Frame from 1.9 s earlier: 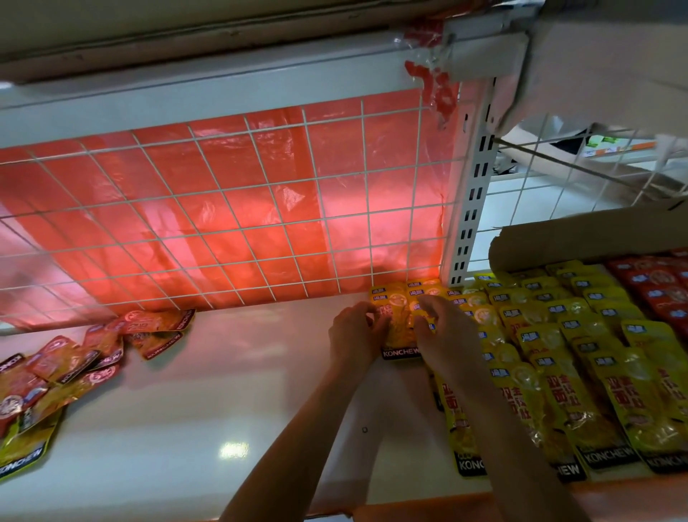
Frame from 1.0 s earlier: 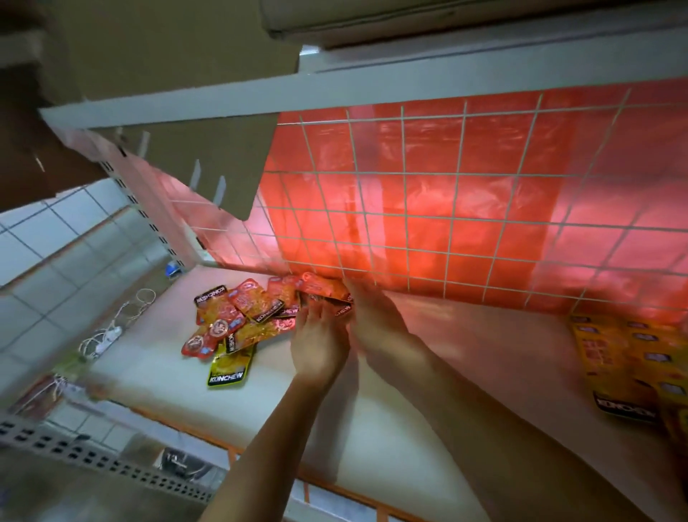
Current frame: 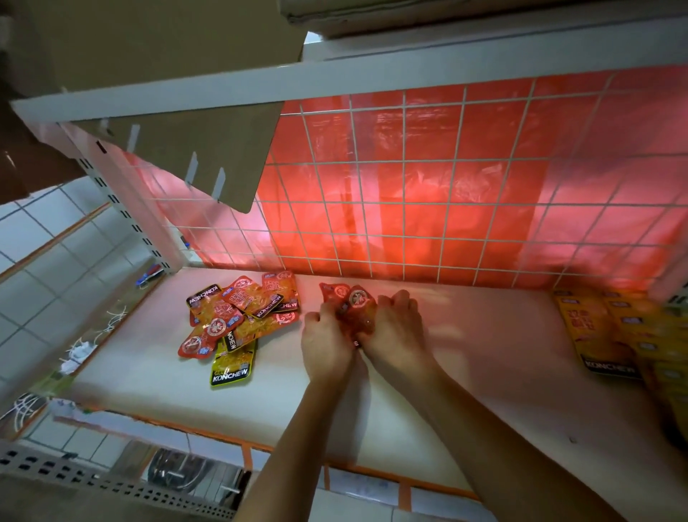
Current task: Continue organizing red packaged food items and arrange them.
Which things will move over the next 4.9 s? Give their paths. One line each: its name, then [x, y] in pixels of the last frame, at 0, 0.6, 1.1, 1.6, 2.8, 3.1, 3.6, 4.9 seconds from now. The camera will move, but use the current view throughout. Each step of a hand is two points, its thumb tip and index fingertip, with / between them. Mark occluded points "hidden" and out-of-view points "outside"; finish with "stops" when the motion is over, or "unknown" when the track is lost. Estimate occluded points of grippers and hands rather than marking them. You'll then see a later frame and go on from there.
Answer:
red KONCHEW snack packet: [338, 301] [574, 340] outside outside outside outside outside hidden
red KONCHEW snack packet: [361, 308] [607, 350] outside outside outside outside hidden hidden
left hand: [342, 329]/[330, 306] [525, 359]/[545, 331] outside outside outside outside outside [274, 362]/[246, 355]
right hand: [360, 329]/[379, 307] [602, 357]/[625, 337] outside outside outside outside outside [306, 359]/[303, 333]

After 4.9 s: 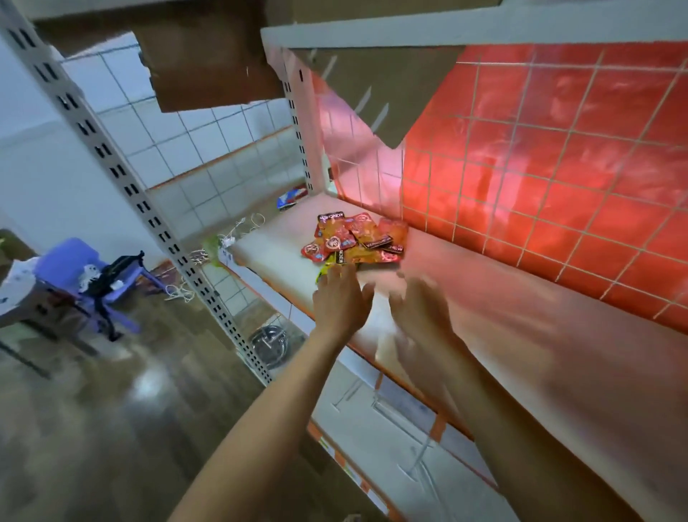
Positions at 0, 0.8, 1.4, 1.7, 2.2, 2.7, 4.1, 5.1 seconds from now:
red KONCHEW snack packet: [339, 238] [336, 229] [427, 229] [506, 309] outside hidden hidden hidden
red KONCHEW snack packet: [368, 230] [360, 221] [483, 267] [627, 365] outside hidden hidden hidden
left hand: [370, 281]/[350, 269] [346, 236]/[330, 223] [413, 244]/[421, 215] [520, 289]/[512, 274] outside unknown
right hand: [396, 290]/[400, 270] [365, 236]/[383, 224] [474, 286]/[498, 282] [600, 379]/[638, 366] outside unknown

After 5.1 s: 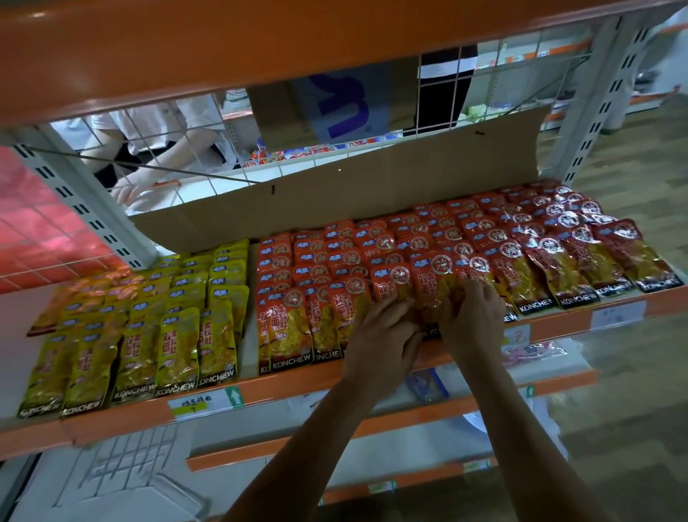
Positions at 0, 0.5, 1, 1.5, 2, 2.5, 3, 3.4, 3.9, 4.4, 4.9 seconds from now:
red KONCHEW snack packet: [434, 288] [394, 307] hidden hidden hidden hidden hidden hidden hidden hidden hidden
yellow KONCHEW snack packet: outside outside outside outside outside outside outside outside outside [30, 324] [41, 325]
red KONCHEW snack packet: outside outside outside outside outside outside outside outside outside [80, 294] [91, 307]
left hand: [419, 334]/[416, 333] [277, 340]/[273, 304] outside outside outside outside outside outside outside [16, 324]/[29, 318] [33, 317]/[35, 313]
right hand: [451, 300]/[462, 288] [302, 318]/[309, 288] outside/[14, 396] outside outside outside outside outside outside [63, 311]/[79, 286] [81, 322]/[94, 297]

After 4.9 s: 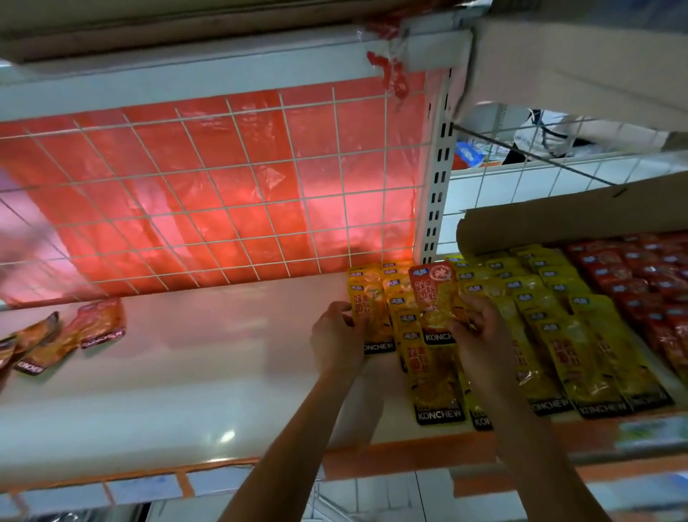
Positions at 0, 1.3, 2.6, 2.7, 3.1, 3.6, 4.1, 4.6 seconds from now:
red KONCHEW snack packet: [437, 303] [605, 311] outside outside outside hidden hidden hidden
left hand: [363, 308]/[350, 304] [602, 312]/[581, 294] outside outside outside [670, 325]/[658, 284] [397, 375]/[375, 339] [169, 423]/[137, 398]
right hand: [446, 319]/[457, 293] [624, 328]/[627, 307] outside outside outside outside [420, 376]/[410, 341] [195, 421]/[197, 377]

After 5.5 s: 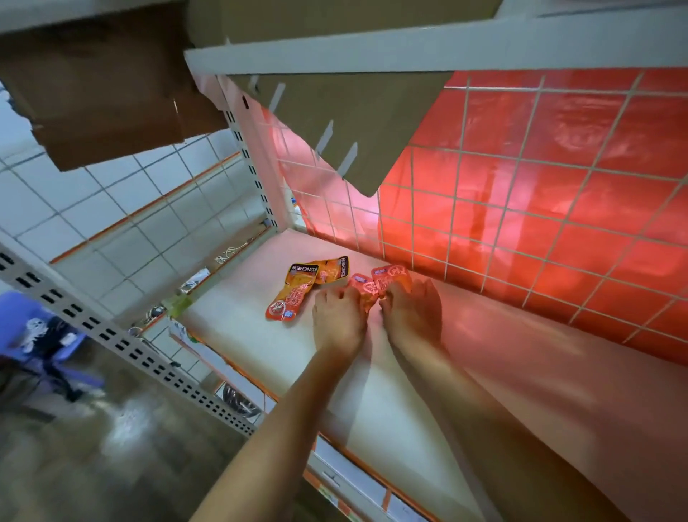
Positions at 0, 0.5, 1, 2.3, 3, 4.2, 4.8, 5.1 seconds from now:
red KONCHEW snack packet: [363, 288] [391, 338] [545, 515] hidden hidden hidden hidden hidden
red KONCHEW snack packet: [392, 280] [438, 329] outside hidden hidden hidden hidden hidden
left hand: [360, 297]/[353, 292] [405, 347]/[363, 309] [561, 505]/[530, 462] unknown
right hand: [386, 298]/[389, 288] [438, 350]/[458, 332] outside unknown

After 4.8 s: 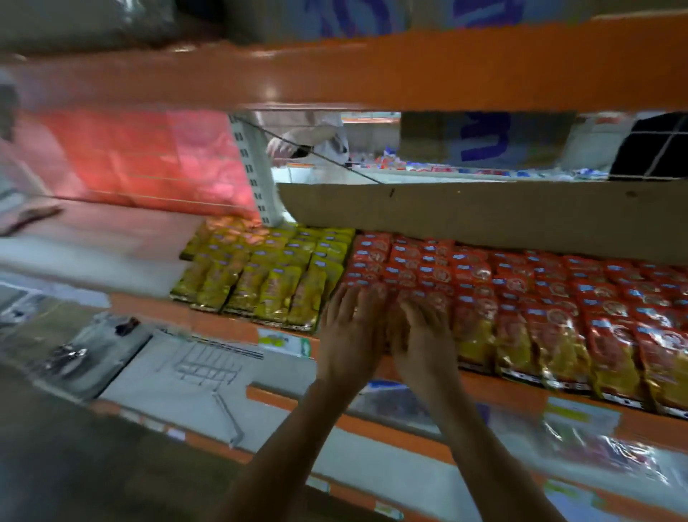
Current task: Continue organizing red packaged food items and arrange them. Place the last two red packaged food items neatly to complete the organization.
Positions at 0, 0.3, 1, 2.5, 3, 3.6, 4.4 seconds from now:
red KONCHEW snack packet: [16, 225] [16, 225] [16, 225] [21, 216] [26, 220] [79, 206] [214, 296]
red KONCHEW snack packet: [43, 212] [43, 212] [43, 212] [47, 207] [62, 223] [93, 223] [227, 336]
left hand: [380, 318]/[371, 291] [230, 328]/[220, 301] [70, 263]/[56, 247] [21, 222]/[26, 217] [36, 225]/[49, 215] [75, 210]/[81, 221] [210, 293]/[206, 304]
right hand: [398, 331]/[399, 302] [241, 325]/[250, 298] [79, 263]/[89, 242] [34, 216]/[34, 206] [53, 216]/[61, 212] [89, 220]/[88, 207] [216, 332]/[216, 319]

